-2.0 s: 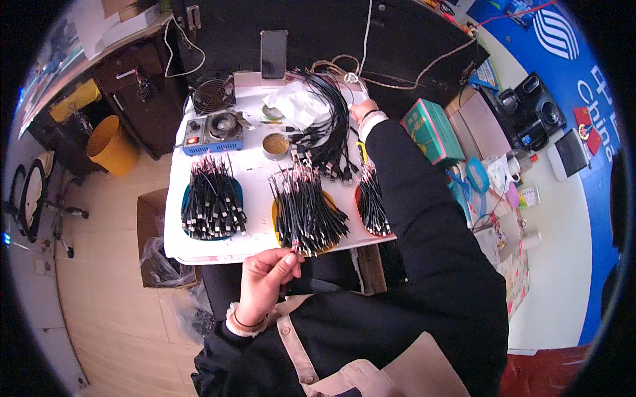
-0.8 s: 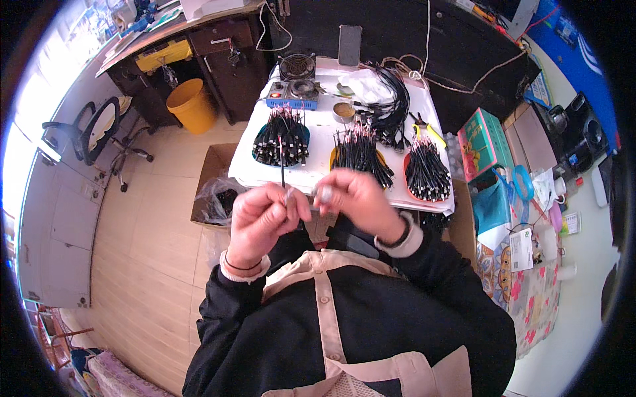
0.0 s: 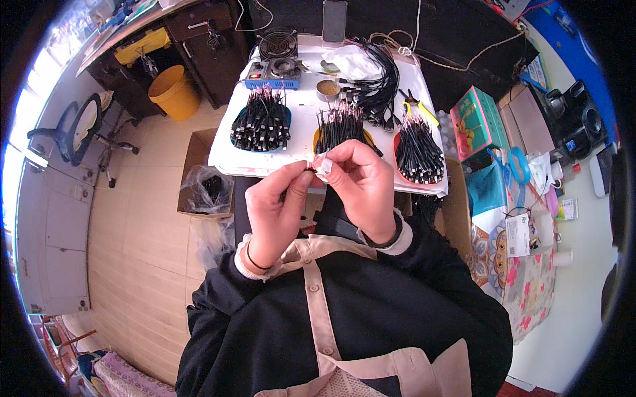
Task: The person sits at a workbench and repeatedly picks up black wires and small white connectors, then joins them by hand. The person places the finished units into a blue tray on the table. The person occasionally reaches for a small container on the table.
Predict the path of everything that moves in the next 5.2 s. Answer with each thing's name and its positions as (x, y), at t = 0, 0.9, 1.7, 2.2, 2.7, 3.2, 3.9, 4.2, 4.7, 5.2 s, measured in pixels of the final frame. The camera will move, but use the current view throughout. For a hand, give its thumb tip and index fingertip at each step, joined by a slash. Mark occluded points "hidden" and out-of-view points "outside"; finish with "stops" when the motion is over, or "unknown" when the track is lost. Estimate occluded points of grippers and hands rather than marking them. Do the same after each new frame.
bundle of short black cables: (309, 171) (320, 184) (325, 199) (324, 202) (322, 201) (329, 202) (330, 197) (331, 202) (327, 198) (325, 200)
left hand: (303, 175)/(309, 168) (315, 183)/(327, 188) (323, 201)/(336, 201) (320, 203)/(330, 204) (320, 203)/(332, 198) (326, 205)/(338, 206) (328, 199)/(337, 203) (327, 201)/(337, 206) (325, 199)/(335, 202) (323, 201)/(331, 204)
right hand: (322, 166)/(324, 162) (333, 173)/(328, 170) (337, 187)/(329, 181) (338, 190)/(330, 184) (338, 190)/(334, 189) (334, 186)/(322, 180) (333, 191)/(325, 161) (335, 188)/(316, 169) (333, 187)/(323, 161) (327, 191)/(316, 169)

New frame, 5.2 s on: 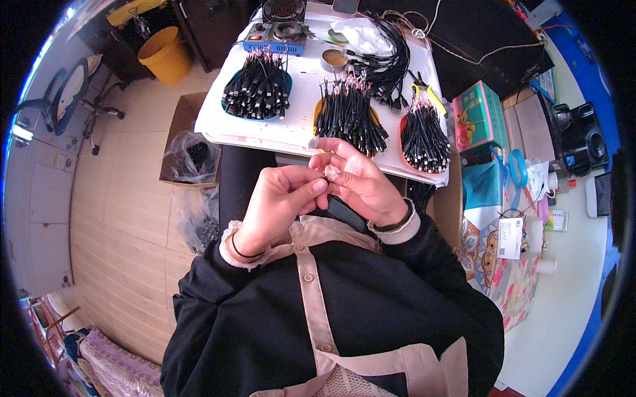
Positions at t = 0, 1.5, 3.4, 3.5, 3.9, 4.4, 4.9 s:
bundle of short black cables: (325, 181) (329, 193) (317, 204) (317, 204) (303, 204) (319, 212) (311, 164)
left hand: (323, 181)/(331, 185) (323, 197)/(327, 198) (313, 204)/(320, 204) (313, 203)/(320, 202) (303, 200)/(308, 200) (316, 212)/(323, 209) (309, 162)/(315, 163)
right hand: (330, 170)/(318, 144) (345, 192)/(347, 180) (337, 205)/(334, 197) (338, 205)/(336, 196) (356, 184)/(350, 163) (339, 214)/(334, 205) (340, 167)/(334, 149)

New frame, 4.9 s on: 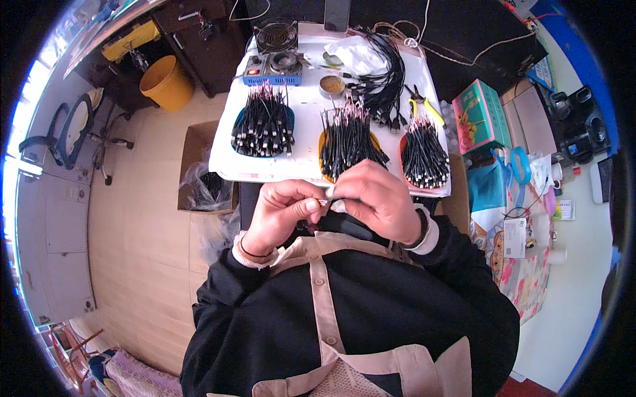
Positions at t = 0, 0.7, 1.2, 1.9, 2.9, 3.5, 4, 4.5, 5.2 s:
bundle of short black cables: (319, 205) (297, 184) (309, 196) (349, 167) (286, 146) (288, 144) (268, 157) (269, 158) (337, 135)
left hand: (317, 203)/(322, 203) (293, 173)/(308, 171) (304, 199)/(314, 192) (344, 164)/(350, 160) (324, 88)/(322, 86) (320, 74)/(316, 72) (268, 66)/(266, 63) (270, 67)/(270, 66) (341, 123)/(347, 114)
right hand: (344, 205)/(337, 193) (320, 175)/(315, 162) (323, 201)/(323, 183) (365, 164)/(365, 155) (366, 154)/(361, 154) (366, 159)/(362, 160) (354, 171)/(350, 169) (353, 171)/(349, 169) (319, 178)/(315, 166)

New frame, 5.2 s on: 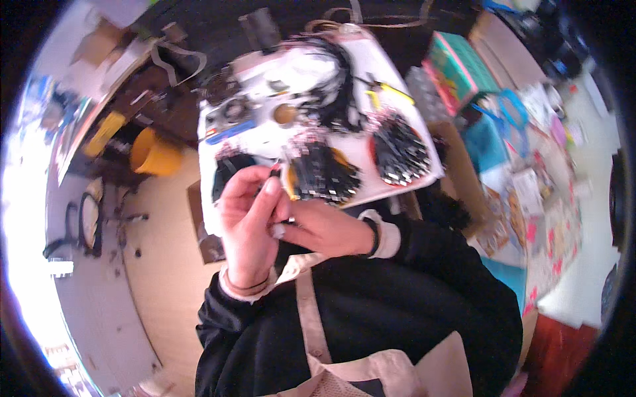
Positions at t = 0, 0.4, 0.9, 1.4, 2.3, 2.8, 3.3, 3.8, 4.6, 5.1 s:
bundle of short black cables: (277, 189) (555, 197) (442, 151) hidden hidden hidden hidden hidden hidden hidden
short black cable with connector: hidden hidden hidden hidden (213, 198) (199, 211) (207, 215) (265, 206) (294, 195) (292, 207)
short black cable with connector: hidden hidden hidden hidden hidden hidden hidden (339, 165) (316, 197) (299, 207)
left hand: (270, 182)/(273, 169) (259, 183)/(262, 171) (244, 164)/(246, 155) (260, 155)/(261, 155) (208, 187)/(210, 187) (186, 197)/(180, 184) (206, 212)/(199, 185) (264, 194)/(273, 195) (281, 173)/(288, 173) (285, 184)/(291, 180)
right hand: (278, 231)/(274, 218) (551, 202)/(538, 203) (443, 147)/(446, 148) (468, 144)/(467, 135) (332, 150)/(341, 149) (226, 179)/(231, 176) (260, 138)/(277, 144) (333, 155)/(348, 163) (316, 190)/(320, 190) (307, 205)/(308, 199)

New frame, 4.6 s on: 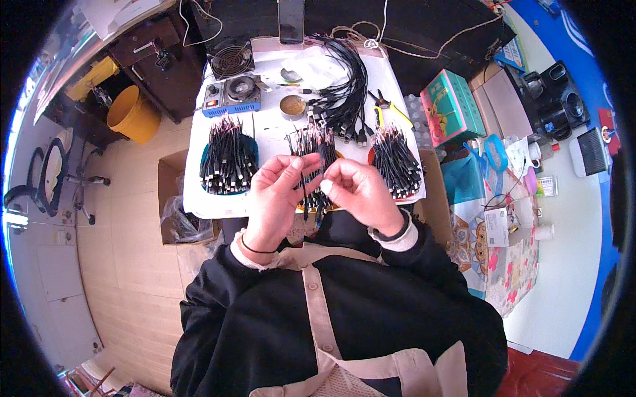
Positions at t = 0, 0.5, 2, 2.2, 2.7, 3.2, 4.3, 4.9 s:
short black cable with connector: (303, 187) (303, 199) (317, 202) (318, 199) (328, 198) (324, 189) (328, 189) (332, 185)
short black cable with connector: (322, 194) (307, 200) (320, 202) (320, 199) (330, 199) (327, 189) (331, 189) hidden
short black cable with connector: hidden hidden hidden hidden hidden (391, 164) (345, 181) (337, 181)
left hand: (295, 162)/(302, 164) (301, 174)/(308, 171) (310, 202)/(316, 197) (314, 198)/(318, 193) (327, 198)/(331, 192) (323, 187)/(329, 181) (329, 170)/(334, 160) (335, 182)/(342, 175)
right hand: (324, 187)/(327, 188) (314, 199)/(315, 194) (330, 187)/(322, 182) (330, 190)/(323, 183) (342, 189)/(332, 181) (394, 156)/(402, 158) (343, 197)/(355, 191) (348, 179)/(351, 172)

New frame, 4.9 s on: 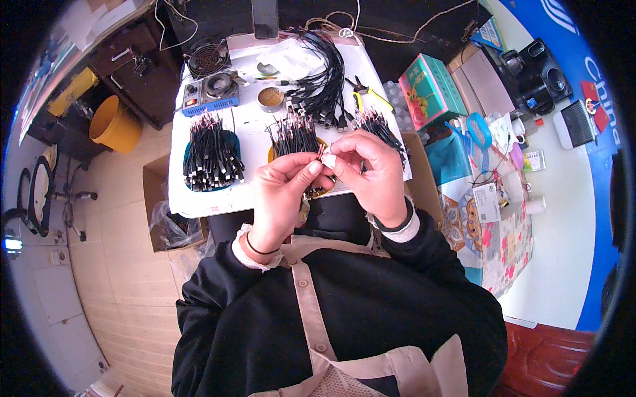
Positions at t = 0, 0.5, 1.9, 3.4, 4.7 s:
short black cable with connector: (315, 169) (323, 176) (271, 161) (293, 204) (303, 206)
long black USB cable: hidden hidden (403, 68) (300, 237) (307, 235)
left hand: (317, 165)/(324, 158) (321, 174)/(331, 175) (270, 136)/(283, 142) (291, 189)/(301, 182) (299, 206)/(311, 203)
right hand: (330, 161)/(333, 154) (337, 159)/(327, 158) (400, 27)/(399, 33) (306, 181)/(304, 172) (320, 191)/(309, 193)

